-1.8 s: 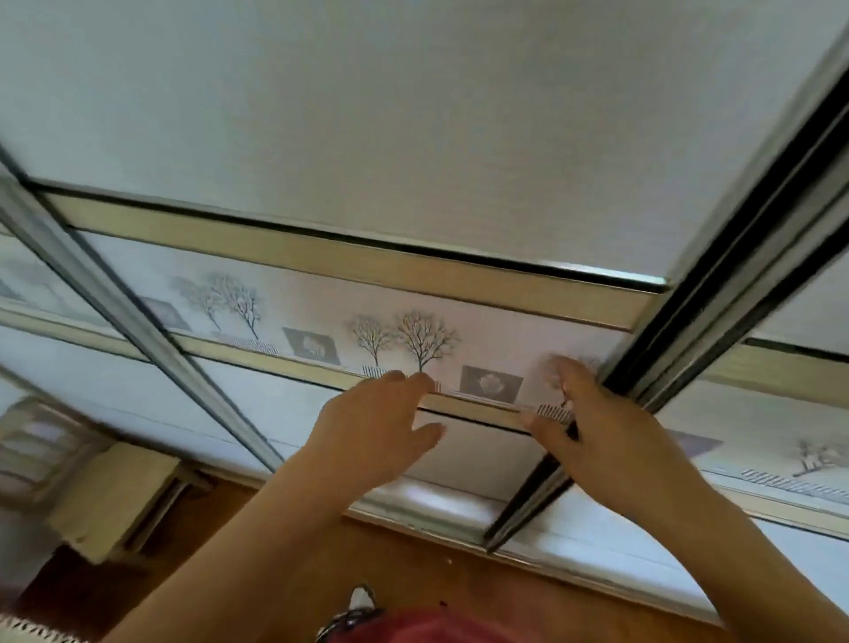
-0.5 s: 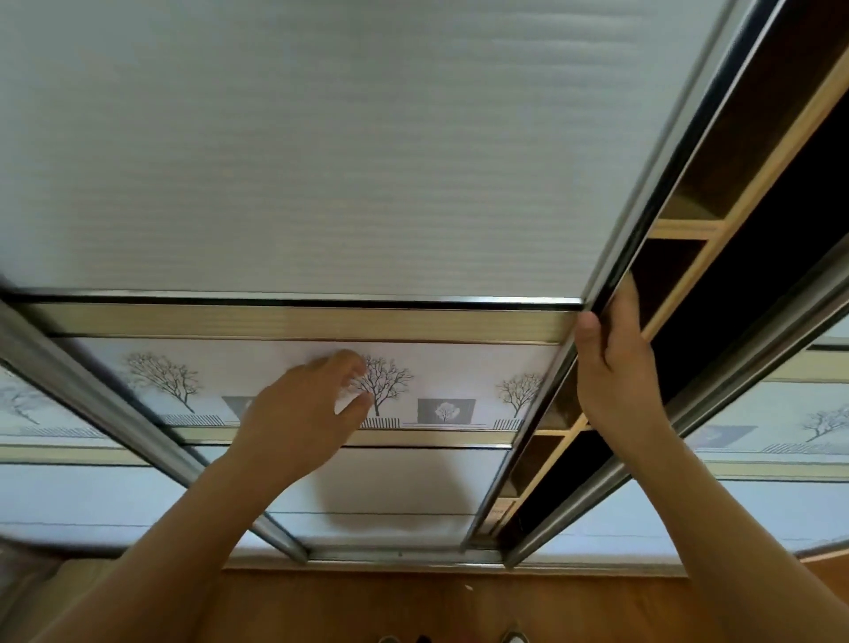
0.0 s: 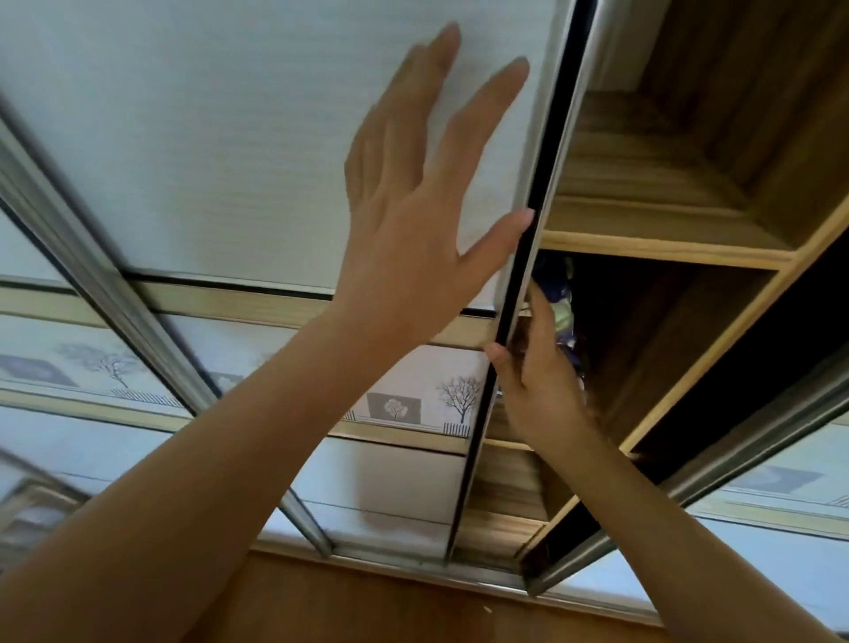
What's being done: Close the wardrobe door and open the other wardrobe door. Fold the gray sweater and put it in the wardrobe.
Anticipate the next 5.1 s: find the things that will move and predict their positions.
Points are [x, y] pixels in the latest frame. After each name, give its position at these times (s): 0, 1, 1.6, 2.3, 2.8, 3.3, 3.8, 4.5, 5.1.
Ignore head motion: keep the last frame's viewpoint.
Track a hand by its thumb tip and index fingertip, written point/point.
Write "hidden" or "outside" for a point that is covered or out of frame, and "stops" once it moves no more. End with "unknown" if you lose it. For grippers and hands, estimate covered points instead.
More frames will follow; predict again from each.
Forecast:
white sliding wardrobe door with tree pattern: [305, 272] [216, 310] [186, 301] [182, 321] [185, 303] [185, 303] hidden hidden hidden
left hand: [517, 206]/[486, 93] [229, 111]/[144, 11] [157, 110]/[63, 14] [146, 209]/[81, 110] [77, 629]/[41, 597] outside outside outside outside
right hand: [487, 337]/[522, 279] [271, 319]/[289, 296] [214, 316]/[236, 297] [250, 351]/[256, 336] [246, 497]/[240, 469] outside outside outside outside

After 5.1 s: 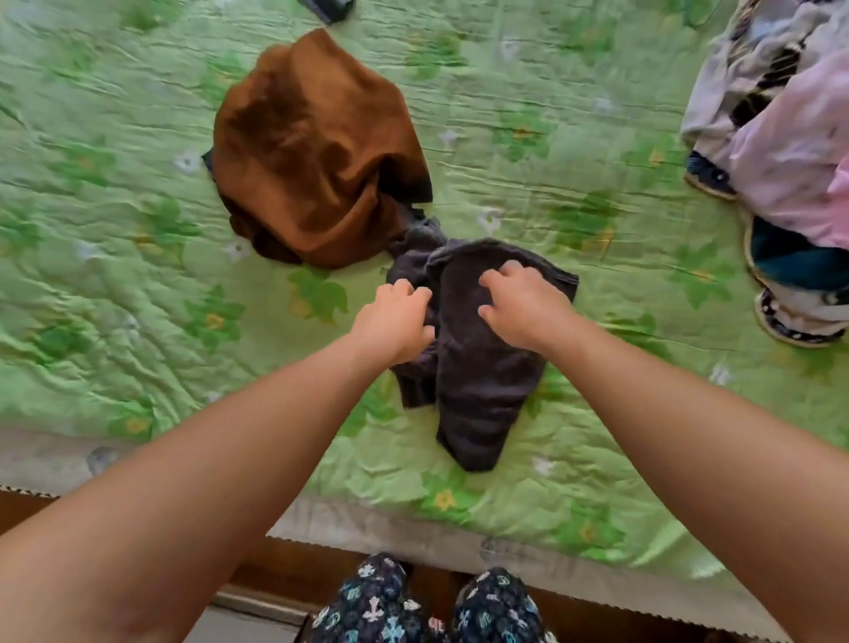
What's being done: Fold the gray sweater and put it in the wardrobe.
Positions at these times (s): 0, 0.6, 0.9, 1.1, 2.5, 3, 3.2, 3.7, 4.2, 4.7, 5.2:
gray knit sweater: [471, 338] [465, 338] [502, 367] [553, 425] hidden outside outside hidden hidden hidden hidden
left hand: [431, 327]/[422, 298] [434, 363]/[412, 318] [467, 372]/[473, 309] [500, 338]/[524, 316] unknown
right hand: [481, 305]/[488, 282] [483, 343]/[482, 332] [557, 364]/[531, 353] [683, 351]/[629, 331] unknown

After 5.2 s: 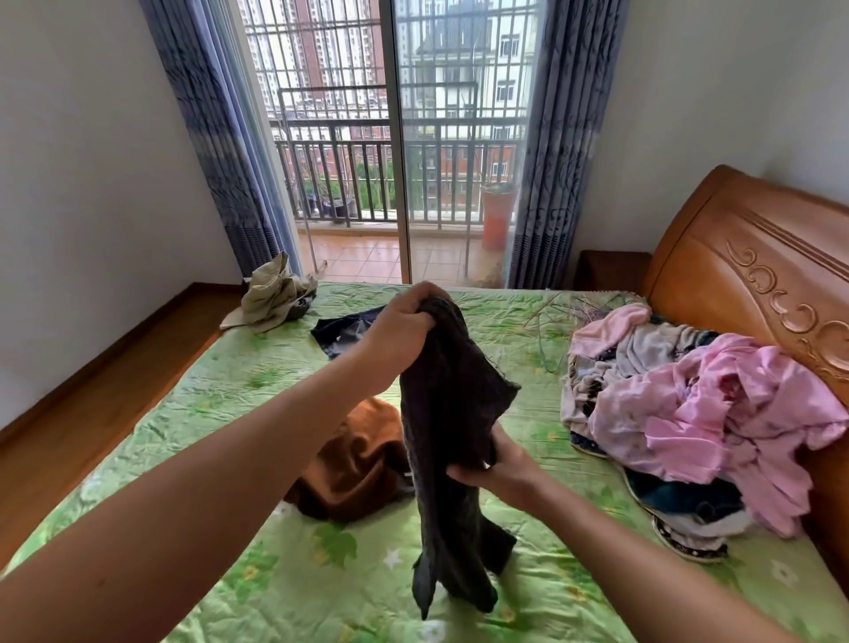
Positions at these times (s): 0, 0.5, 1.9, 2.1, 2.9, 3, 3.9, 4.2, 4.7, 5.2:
gray knit sweater: [451, 437] [440, 430] [494, 403] [492, 391] [512, 432] [510, 469] [501, 562] [488, 565] [495, 554] [503, 544]
left hand: [424, 328]/[454, 310] [370, 305]/[388, 299] [396, 288]/[396, 297] [404, 268]/[405, 275] [417, 414]/[427, 408] [421, 484]/[434, 474] outside outside outside outside/[572, 627]
right hand: [449, 480]/[462, 433] [521, 388]/[520, 366] [621, 307]/[620, 309] [613, 285]/[616, 288] [618, 435]/[604, 425] [612, 506]/[597, 494] outside [637, 642]/[656, 638] [634, 582]/[639, 589] [556, 500]/[557, 516]

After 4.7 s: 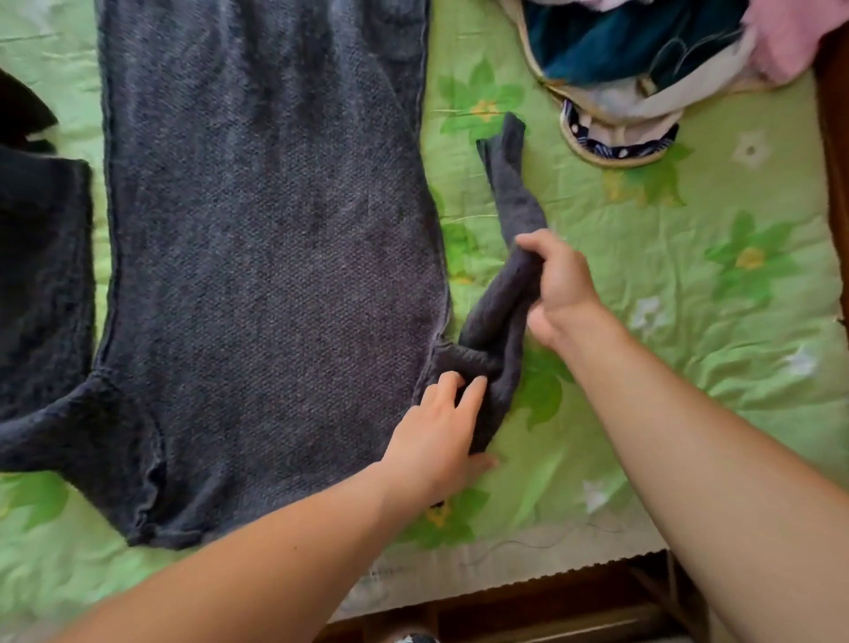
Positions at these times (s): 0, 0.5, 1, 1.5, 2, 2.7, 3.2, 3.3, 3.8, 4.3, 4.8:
gray knit sweater: [272, 252] [277, 234] [270, 245] [302, 244] [284, 236] [284, 236] [306, 237] [305, 237] [309, 238] [309, 252] [344, 248]
left hand: [494, 458]/[480, 368] [381, 373]/[400, 340] [317, 328]/[297, 293] [317, 179]/[314, 146] [309, 267]/[303, 226] [189, 414]/[190, 363] [27, 443]/[18, 427] [36, 425]/[2, 422] [80, 470]/[107, 419] outside [182, 257]/[169, 227]
right hand: [514, 240]/[520, 250] [333, 101]/[347, 146] [338, 158]/[321, 133] [350, 124]/[354, 65] [348, 218]/[373, 161] [373, 379]/[375, 320] [144, 466]/[149, 420] [94, 486]/[110, 437] [133, 418]/[154, 368] [70, 205]/[102, 224] [222, 157]/[229, 141]

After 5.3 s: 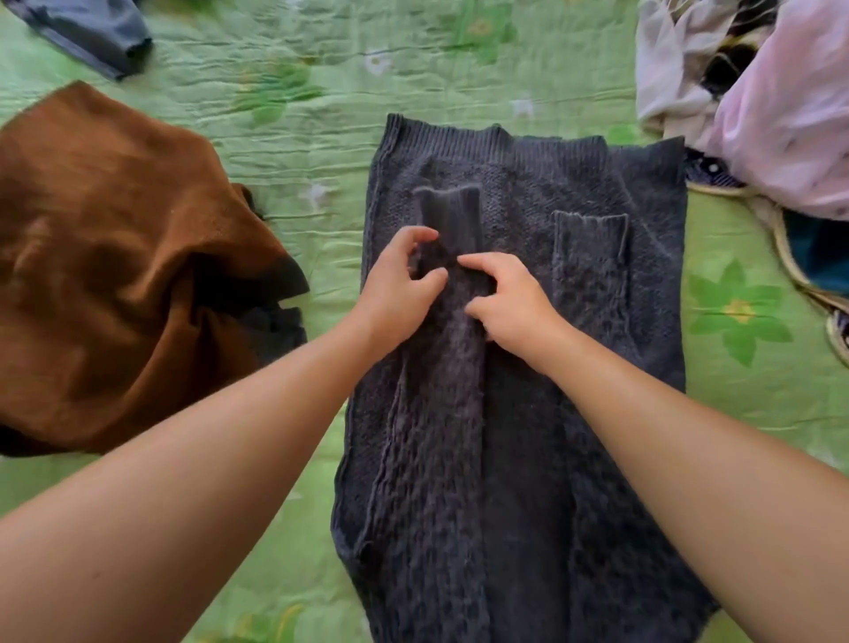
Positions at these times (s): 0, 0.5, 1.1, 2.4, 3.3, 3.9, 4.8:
gray knit sweater: [524, 404] [525, 385] [521, 407] [521, 398] [516, 421] [524, 428] [557, 380]
left hand: [442, 274]/[436, 239] [393, 519]/[380, 463] [370, 620]/[339, 553] [384, 573]/[361, 610] outside/[430, 609] outside/[389, 595] [386, 382]/[388, 360]
right hand: [472, 304]/[460, 258] [451, 559]/[455, 544] outside [649, 602]/outside outside/[590, 621] outside/[663, 632] [777, 407]/[741, 384]

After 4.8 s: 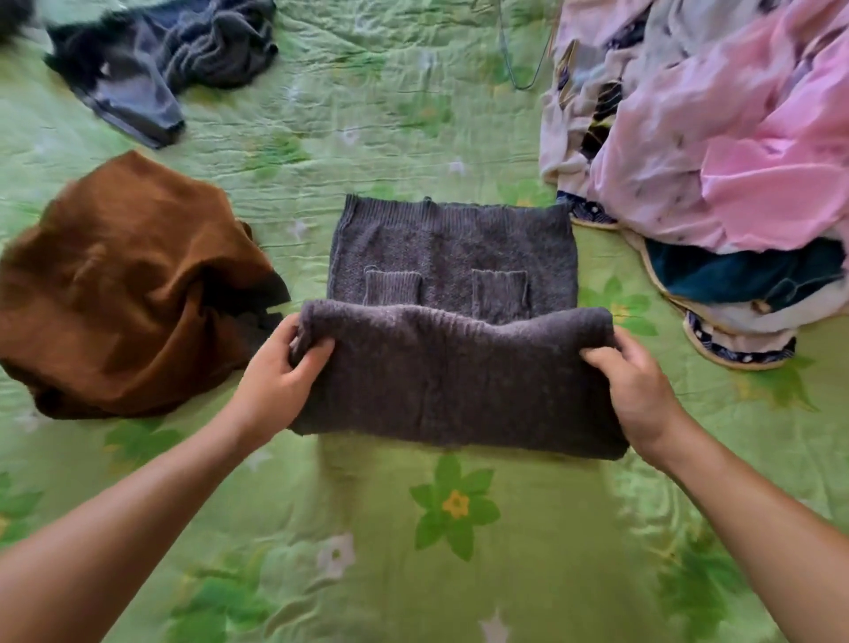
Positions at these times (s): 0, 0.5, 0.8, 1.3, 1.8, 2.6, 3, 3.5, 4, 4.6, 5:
gray knit sweater: [455, 345] [455, 294] [454, 292] [452, 286] [451, 289] [442, 515] stops
left hand: [329, 337]/[333, 325] [363, 197]/[364, 199] [395, 216]/[381, 178] [414, 279]/[400, 234] [360, 358]/[373, 343] [376, 600]/[374, 531] [395, 482]/[373, 417] [361, 537]/[339, 481] [359, 563]/[343, 502] [386, 531]/[368, 471] [335, 588]/[287, 527]
right hand: [585, 350]/[569, 340] [545, 206]/[550, 208] [514, 220]/[527, 189] [485, 286]/[500, 245] [537, 360]/[527, 349] [487, 614]/[501, 534] [467, 489]/[491, 421] [501, 535]/[520, 474] [490, 584]/[503, 509] [409, 521]/[410, 447] [335, 454]/[287, 416]

